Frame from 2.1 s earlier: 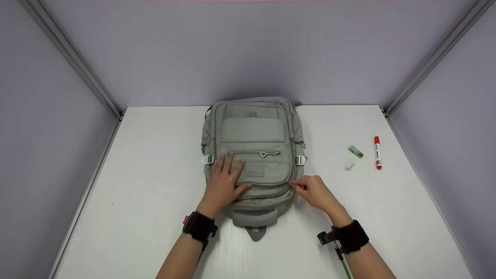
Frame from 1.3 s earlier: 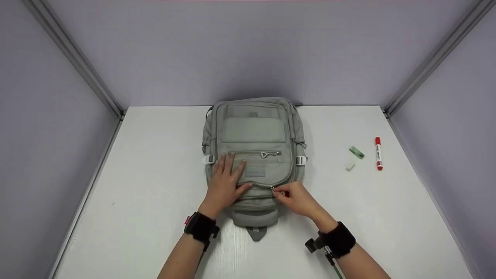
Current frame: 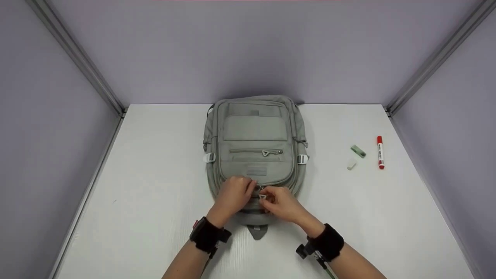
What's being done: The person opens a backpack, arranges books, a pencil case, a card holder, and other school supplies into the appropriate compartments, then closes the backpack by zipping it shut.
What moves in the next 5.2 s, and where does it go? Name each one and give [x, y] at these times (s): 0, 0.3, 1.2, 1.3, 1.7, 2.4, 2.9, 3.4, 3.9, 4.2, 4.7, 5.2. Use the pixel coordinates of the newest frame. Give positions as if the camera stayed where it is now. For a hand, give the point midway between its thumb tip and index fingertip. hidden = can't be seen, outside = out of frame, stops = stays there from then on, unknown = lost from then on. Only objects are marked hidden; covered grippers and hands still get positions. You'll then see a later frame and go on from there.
left hand: [253, 187] [258, 190] [258, 190] [258, 189] [250, 189] [231, 185] [219, 181] [213, 174] [211, 165] [211, 159] [210, 151] [224, 148]
right hand: [258, 198] [255, 198] [264, 184] [264, 184] [265, 183] [265, 182] [265, 182] [266, 181] [267, 181] [267, 180] [268, 178] [271, 167]

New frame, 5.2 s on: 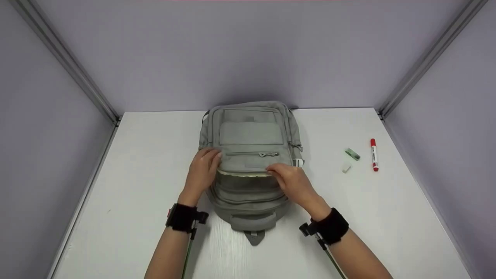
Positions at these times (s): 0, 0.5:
left hand: [220, 154] [230, 163]
right hand: [267, 172] [265, 161]

